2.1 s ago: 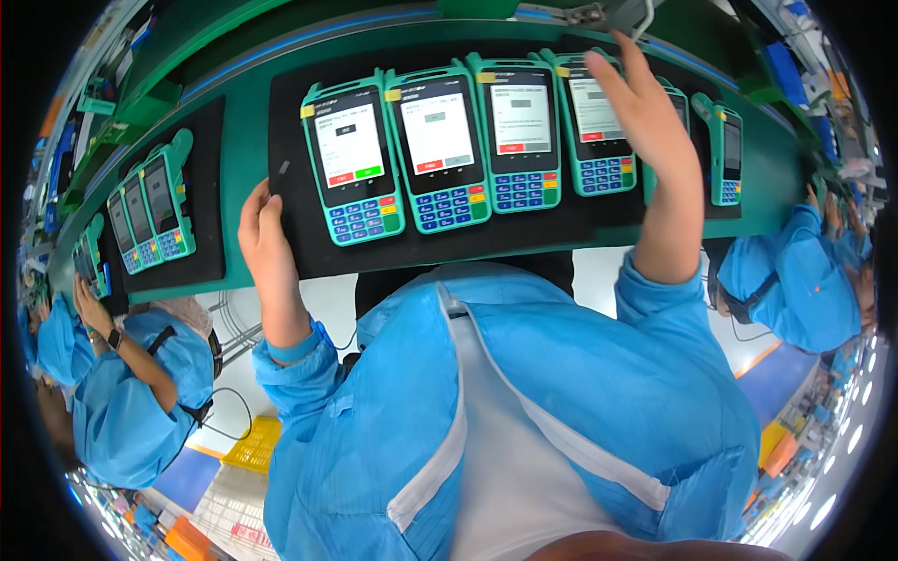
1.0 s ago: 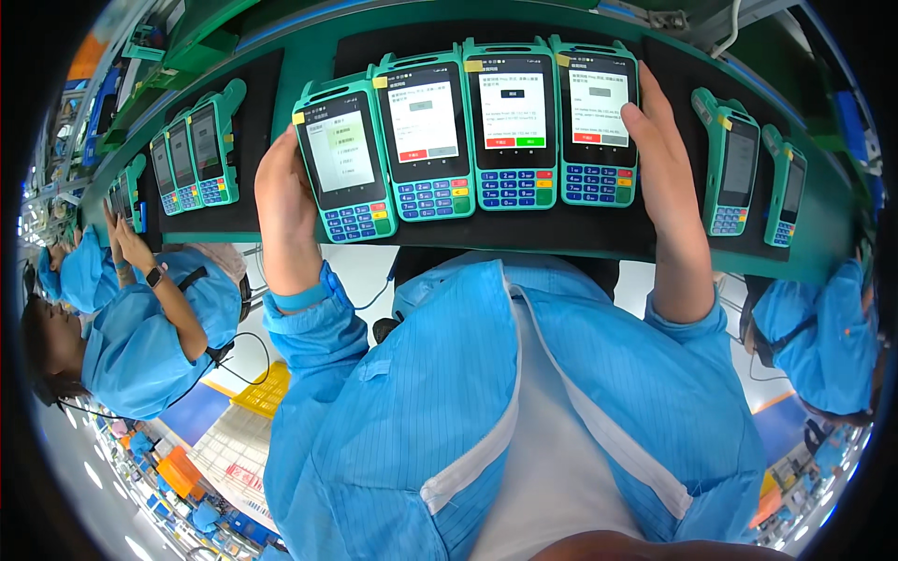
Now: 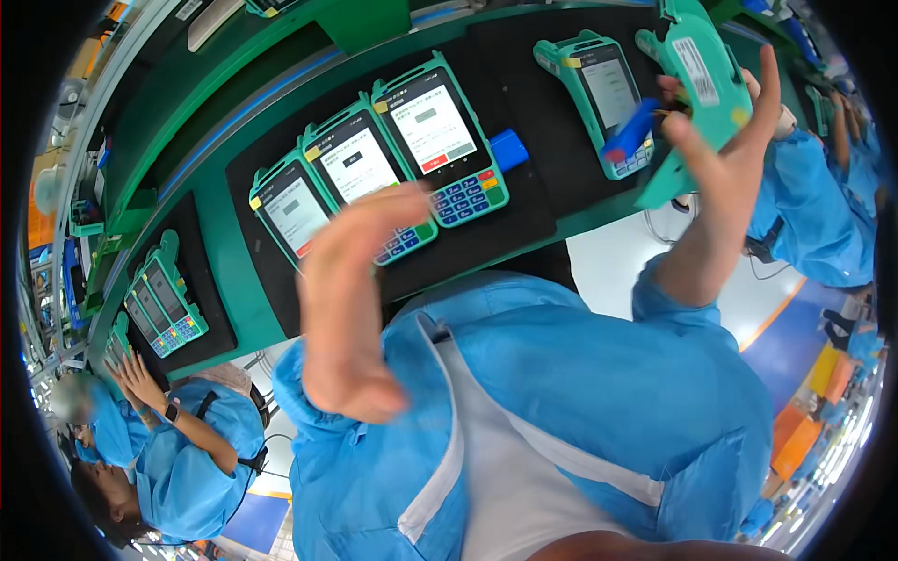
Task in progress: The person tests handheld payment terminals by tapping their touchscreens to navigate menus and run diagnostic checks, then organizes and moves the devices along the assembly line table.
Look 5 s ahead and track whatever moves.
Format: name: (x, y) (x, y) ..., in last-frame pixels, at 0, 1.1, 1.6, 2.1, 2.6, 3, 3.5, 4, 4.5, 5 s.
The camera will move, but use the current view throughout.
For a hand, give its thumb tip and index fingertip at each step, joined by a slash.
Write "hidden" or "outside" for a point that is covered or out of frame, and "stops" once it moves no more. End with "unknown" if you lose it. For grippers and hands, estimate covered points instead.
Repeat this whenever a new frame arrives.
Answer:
green payment terminal: (697, 98) (763, 94) (744, 96) (743, 92) hidden hidden hidden hidden hidden hidden
green payment terminal: (297, 217) (297, 217) (297, 217) (297, 217) (297, 217) (344, 203) (366, 195) stops
green payment terminal: (438, 142) (438, 142) (438, 142) (438, 142) (438, 142) (474, 130) (489, 123) stops
left hand: (403, 421)/(383, 219) (216, 351)/(224, 271) (213, 347)/(224, 271) (180, 339)/(183, 288) (243, 273)/(234, 251) (326, 227)/(258, 203) outside outside outside outside
right hand: (661, 119)/(748, 52) (742, 88)/(796, 74) (725, 81)/(774, 60) (662, 79)/(677, 44) (543, 86)/(561, 31) (457, 163)/(478, 67) (430, 190)/(411, 110) (384, 278)/(347, 250) (469, 226)/(443, 194) (442, 221)/(401, 183)

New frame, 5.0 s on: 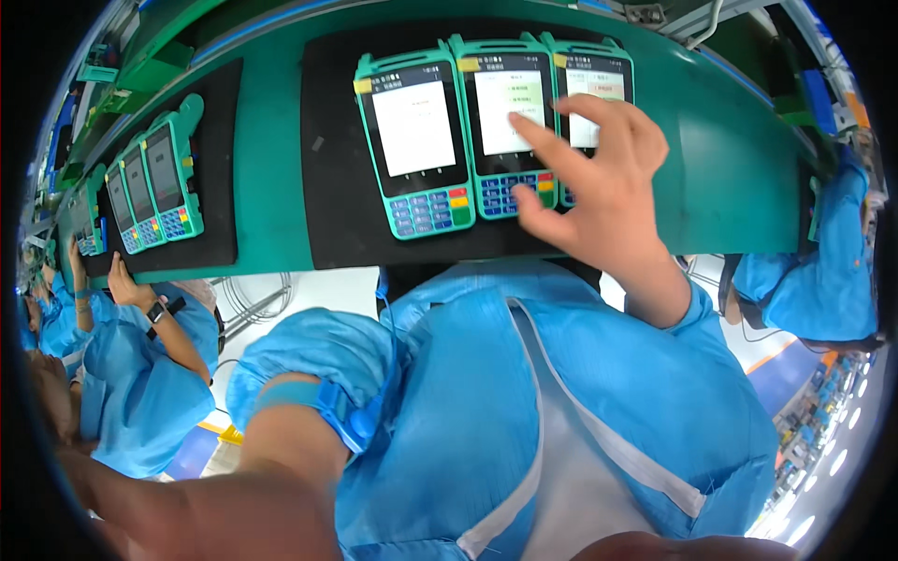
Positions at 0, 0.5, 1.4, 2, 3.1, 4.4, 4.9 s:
green payment terminal: (595, 119) (595, 119) (595, 119) (595, 119) (696, 147) (702, 151) (702, 151)
green payment terminal: (122, 208) (122, 208) (122, 208) (122, 208) (150, 202) (187, 179) (187, 179)
green payment terminal: (143, 196) (143, 196) (143, 196) (143, 196) (193, 175) (229, 156) (229, 156)
green payment terminal: (173, 178) (173, 178) (173, 178) (173, 178) (248, 145) (305, 133) (305, 133)
black mat: (474, 143) (474, 143) (474, 143) (425, 130) (593, 130) (580, 129) (580, 129)
black mat: (174, 182) (174, 182) (174, 182) (174, 182) (223, 167) (268, 161) (268, 161)
right hand: (534, 189)/(520, 134) (413, 181)/(395, 114) (615, 110)/(635, 70) (606, 107)/(618, 132) (753, 121)/(734, 88) (742, 119)/(739, 93) (743, 122)/(741, 91)

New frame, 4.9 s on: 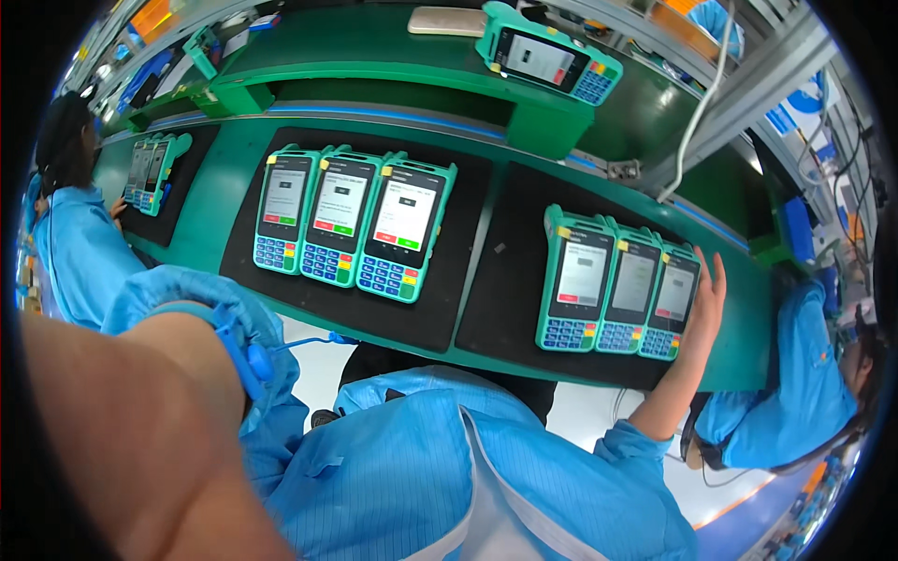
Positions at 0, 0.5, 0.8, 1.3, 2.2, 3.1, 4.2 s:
right hand: (710, 277)/(715, 252) (711, 277)/(717, 254) (713, 275)/(717, 256) (716, 278)/(720, 258) (721, 282)/(717, 260) (720, 284)/(721, 262) (682, 314)/(721, 266)

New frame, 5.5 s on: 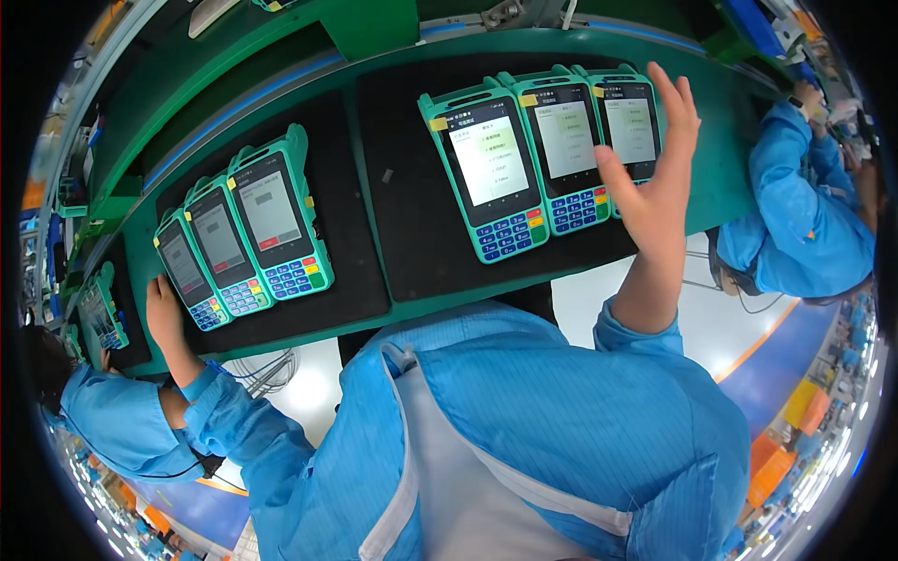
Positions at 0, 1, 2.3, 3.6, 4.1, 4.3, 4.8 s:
green payment terminal: (188, 271) (378, 197) (353, 210) hidden (348, 213) stops
green payment terminal: (226, 250) (463, 166) (429, 183) stops
green payment terminal: (278, 220) (542, 146) (539, 147) (524, 149) (518, 153) stops
black mat: (269, 236) (446, 185) (426, 189) stops
left hand: (158, 275)/(160, 279) (311, 240)/(288, 230) (363, 223)/(278, 162) unknown
right hand: (602, 148)/(651, 77) (578, 130)/(587, 71) (522, 172)/(543, 83) (543, 163)/(555, 85) (516, 176)/(551, 87) (510, 177)/(539, 86) (519, 172)/(550, 81)

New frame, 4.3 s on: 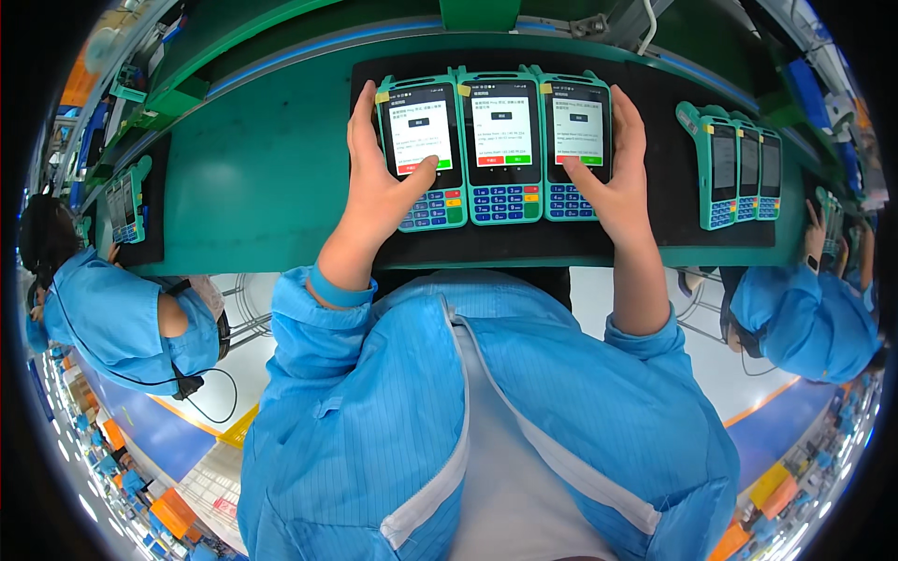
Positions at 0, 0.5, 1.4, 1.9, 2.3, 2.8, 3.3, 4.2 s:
green payment terminal: hidden hidden hidden hidden hidden (134, 218) (189, 184) (188, 185)
green payment terminal: hidden hidden hidden hidden hidden (146, 206) (219, 177) (222, 177)
green payment terminal: hidden hidden hidden (131, 203) (128, 204) (164, 193) (268, 168) (273, 169)
black mat: (136, 205) (136, 205) (136, 205) (134, 208) (134, 208) (168, 197) (259, 178) (259, 184)
left hand: (426, 158)/(368, 87) (413, 151)/(364, 86) (399, 149)/(361, 90) (166, 234)/(153, 221) (148, 229)/(146, 218) (201, 205)/(199, 208) (336, 226)/(334, 201) (243, 208)/(228, 188)
right hand: (569, 161)/(610, 91) (579, 157)/(620, 89) (608, 138)/(629, 95) (630, 136)/(625, 95) (633, 136)/(626, 95) (622, 131)/(623, 90) (621, 130)/(629, 95) (630, 129)/(633, 95)

